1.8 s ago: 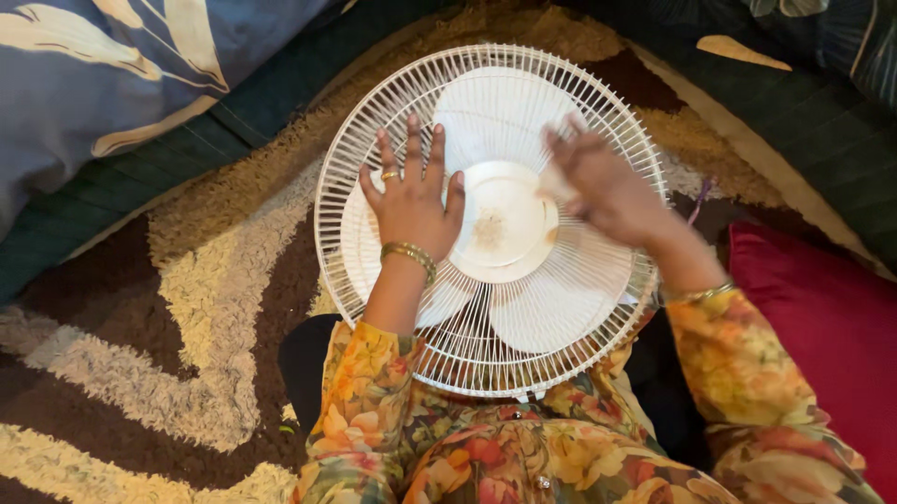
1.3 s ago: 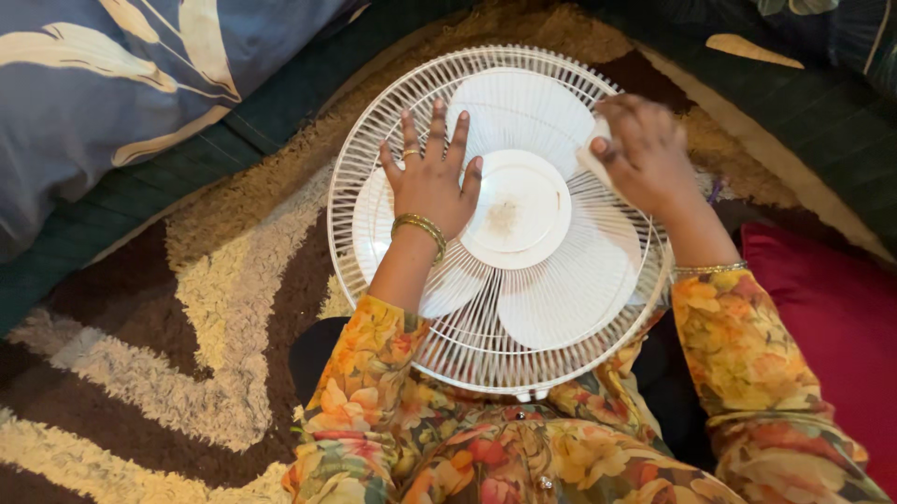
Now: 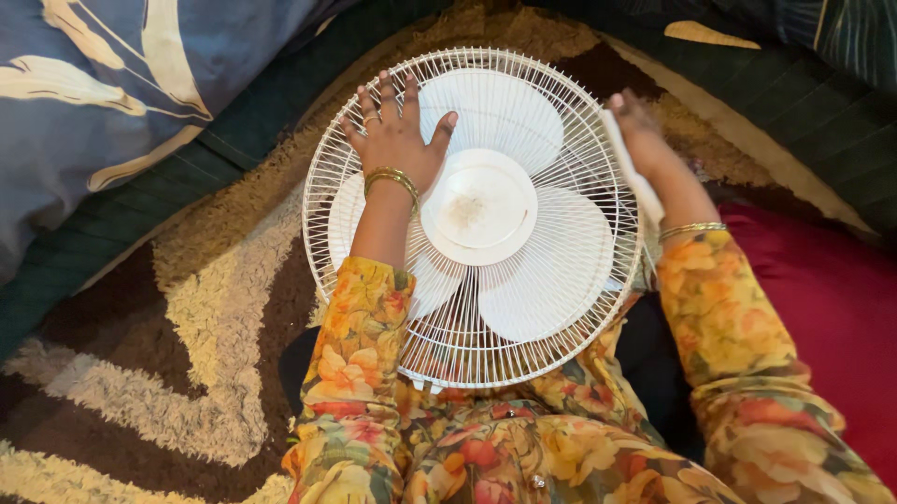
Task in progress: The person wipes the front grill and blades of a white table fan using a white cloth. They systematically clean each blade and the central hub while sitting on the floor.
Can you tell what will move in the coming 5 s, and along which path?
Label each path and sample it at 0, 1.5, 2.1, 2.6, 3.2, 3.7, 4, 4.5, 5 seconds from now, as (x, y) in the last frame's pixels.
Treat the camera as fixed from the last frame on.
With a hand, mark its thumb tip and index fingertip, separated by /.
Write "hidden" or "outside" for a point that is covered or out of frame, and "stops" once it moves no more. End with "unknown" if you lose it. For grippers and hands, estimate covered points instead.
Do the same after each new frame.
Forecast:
stained white cloth: (631, 171) (622, 152) (620, 153) (617, 161) (613, 143) (651, 110) (605, 123) (562, 122) (478, 176)
right hand: (613, 98)/(623, 97) (618, 102)/(631, 119) (624, 100)/(583, 132) (637, 103)/(583, 125) (625, 109)/(599, 100) (644, 78)/(656, 54) (617, 104)/(650, 49) (555, 139)/(582, 93) (477, 208)/(500, 140)

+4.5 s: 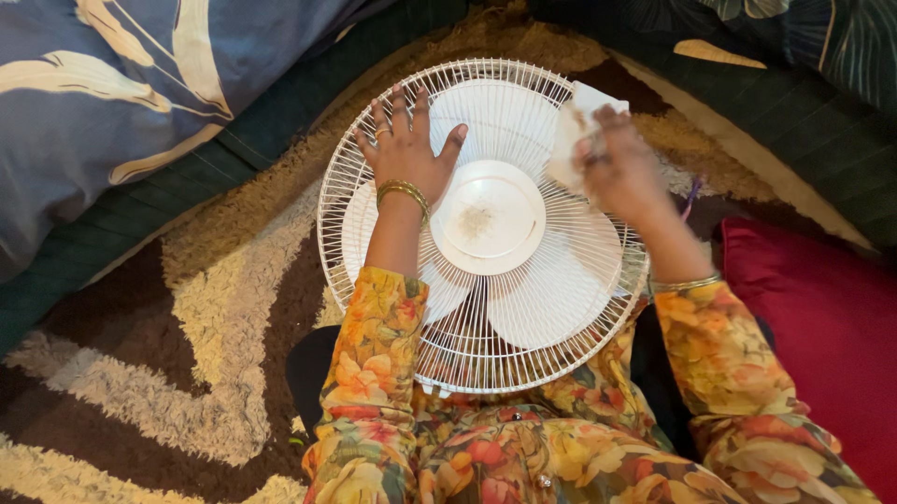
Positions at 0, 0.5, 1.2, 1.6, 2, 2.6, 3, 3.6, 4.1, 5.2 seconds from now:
stained white cloth: (577, 133) (493, 182) (484, 190) (595, 105) (595, 109) (649, 207) (586, 125) (451, 228) (598, 115) (601, 126)
left hand: (463, 128)/(419, 89) (464, 129)/(420, 89) (464, 133)/(422, 94) (506, 216)/(472, 165) (514, 271)/(485, 218) (428, 184)/(412, 134) (419, 179)/(382, 139) (414, 188)/(377, 146) stops
right hand: (571, 149)/(599, 105) (491, 214)/(517, 148) (487, 229)/(500, 166) (583, 126)/(613, 108) (596, 130)/(604, 111) (639, 203)/(660, 207) (586, 156)/(603, 111) (467, 263)/(446, 216) (613, 124)/(603, 87) (616, 108)/(604, 119)

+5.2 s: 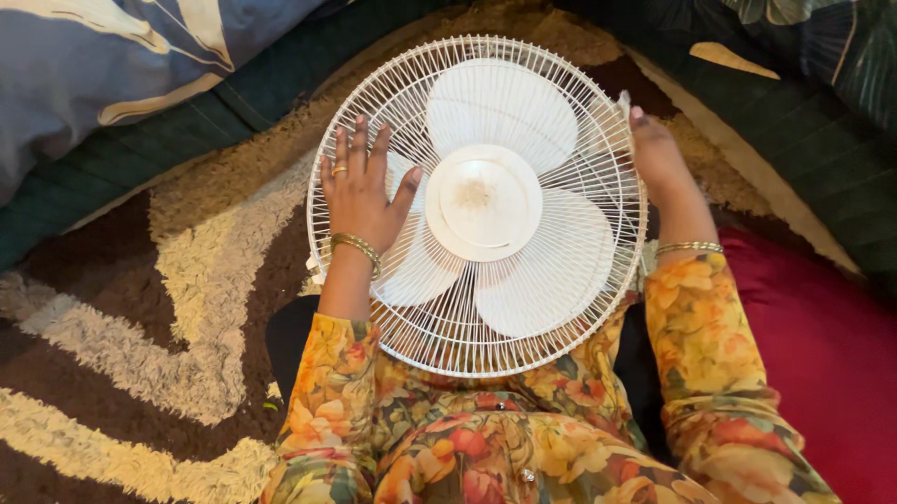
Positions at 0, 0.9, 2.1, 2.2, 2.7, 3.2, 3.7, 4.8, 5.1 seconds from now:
stained white cloth: (617, 129) (621, 114) (529, 204) (535, 203) (511, 205) (632, 148) (548, 177) (538, 190) (468, 201)
right hand: (634, 112)/(620, 122) (636, 117)/(621, 114) (637, 116)/(641, 88) (660, 115)/(721, 67) (441, 266)/(452, 198) (636, 105)/(614, 122) (468, 231)/(491, 165) (461, 239)/(485, 170) (420, 274)/(416, 205)

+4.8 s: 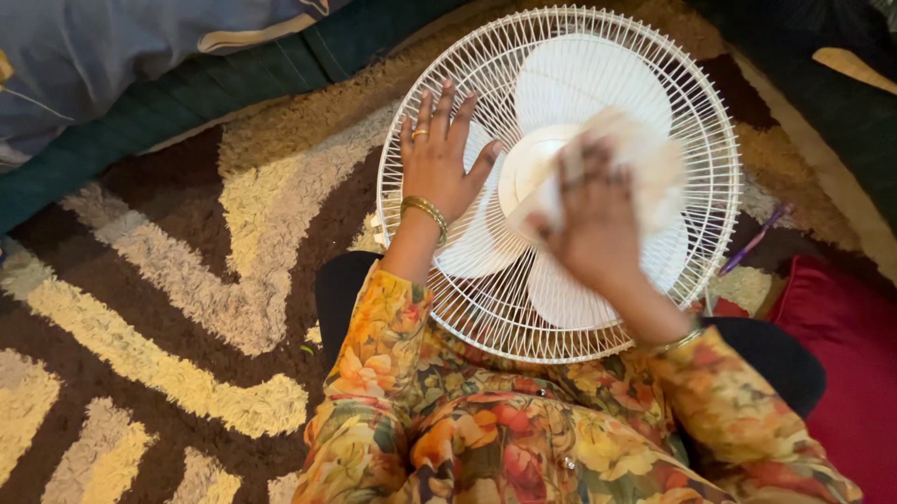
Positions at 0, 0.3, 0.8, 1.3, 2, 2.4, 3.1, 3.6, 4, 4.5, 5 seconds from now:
white table fan: (558, 185) (561, 182) (556, 185) (556, 185) (560, 181) (561, 181) (565, 180) (566, 181) (559, 175) (560, 162) (554, 152)
stained white cloth: (624, 175) (550, 175) (669, 81) (723, 128) (732, 102) (726, 135) (753, 115) (746, 138) (739, 119) (678, 116) (633, 160)
left hand: (499, 144)/(473, 93) (492, 139)/(471, 91) (495, 139)/(469, 90) (501, 177)/(469, 126) (522, 239)/(499, 185) (523, 239)/(502, 185) (522, 238)/(504, 182) (524, 236)/(507, 177) (511, 218)/(507, 162) (499, 177)/(512, 125) (486, 124)/(513, 44)
right hand: (530, 215)/(568, 147) (484, 243)/(492, 172) (647, 75)/(694, 32) (722, 93)/(694, 107) (725, 86)/(713, 110) (736, 110)/(697, 124) (724, 119)/(747, 148) (754, 99)/(709, 124) (738, 100)/(712, 114) (655, 125)/(709, 77) (604, 172)/(667, 153)

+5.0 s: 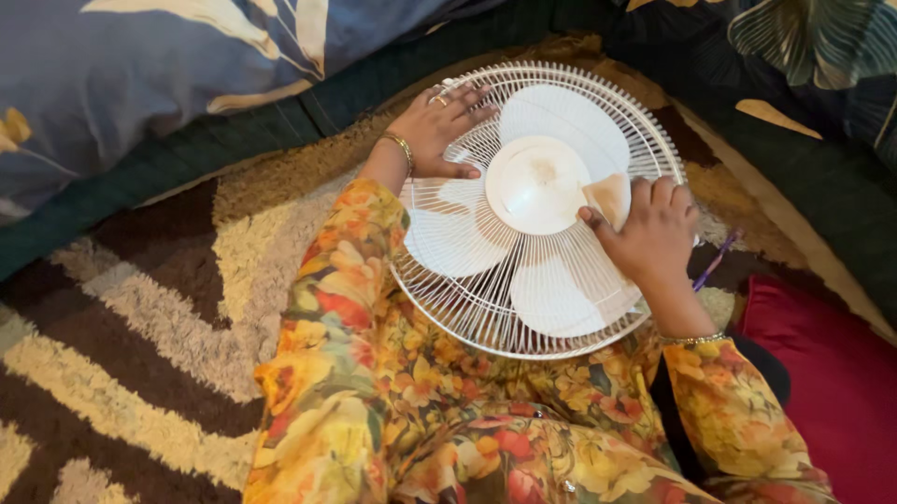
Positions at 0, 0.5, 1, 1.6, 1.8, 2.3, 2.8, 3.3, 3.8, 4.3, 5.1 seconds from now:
white table fan: (538, 199) (540, 215) (553, 220) (533, 199) (539, 195) (548, 197) (539, 196) (534, 204) (518, 213) (543, 205) (535, 217)
stained white cloth: (610, 200) (609, 234) (615, 265) (599, 266) (598, 274) (599, 287) (703, 303) (607, 354) (773, 350) (558, 221) (566, 243)
left hand: (474, 179)/(491, 110) (485, 179)/(515, 105) (500, 168)/(509, 107) (490, 127)/(482, 84) (533, 210)/(519, 164) (541, 263)/(528, 216) (533, 253)/(520, 207) (531, 256)/(517, 211) (514, 274)/(513, 239) (409, 351)/(385, 331) (376, 290)/(351, 265)
right hand: (586, 213)/(638, 192) (597, 243)/(629, 243) (612, 277)/(634, 241) (593, 279)/(618, 239) (591, 274)/(617, 233) (596, 300)/(608, 248) (713, 290)/(700, 288) (599, 362)/(619, 352) (763, 331)/(772, 332) (546, 227)/(562, 187) (515, 243)/(542, 204)

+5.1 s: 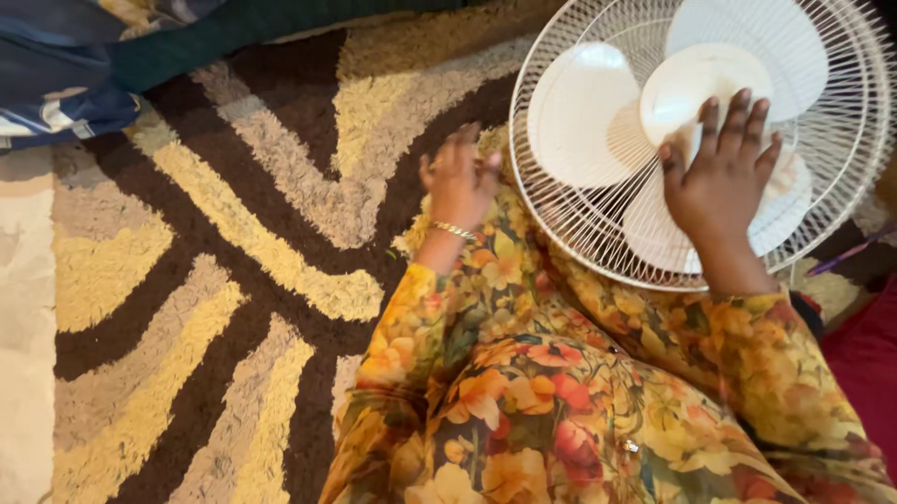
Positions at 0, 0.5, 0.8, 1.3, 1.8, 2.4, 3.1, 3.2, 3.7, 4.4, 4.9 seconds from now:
white table fan: (704, 119) (676, 103) (685, 104) (684, 111) (689, 107) (689, 115) (695, 108) (693, 106) (695, 107) (689, 114) (684, 120)
stained white cloth: (729, 157) (666, 222) (669, 137) outside outside (708, 35) outside outside outside (709, 70) outside
left hand: (494, 159)/(475, 127) (638, 108)/(620, 50) (637, 119)/(621, 62) (639, 121)/(624, 67) (636, 120)/(621, 66) (634, 133)/(618, 77) (641, 133)/(624, 80) (641, 131)/(625, 76) (637, 135)/(624, 81) (632, 140)/(619, 84) (632, 148)/(620, 91)
right hand: (668, 143)/(716, 106) (624, 218)/(666, 171) (644, 144)/(684, 91) outside outside (650, 53)/outside outside outside outside (692, 94)/(734, 30) outside

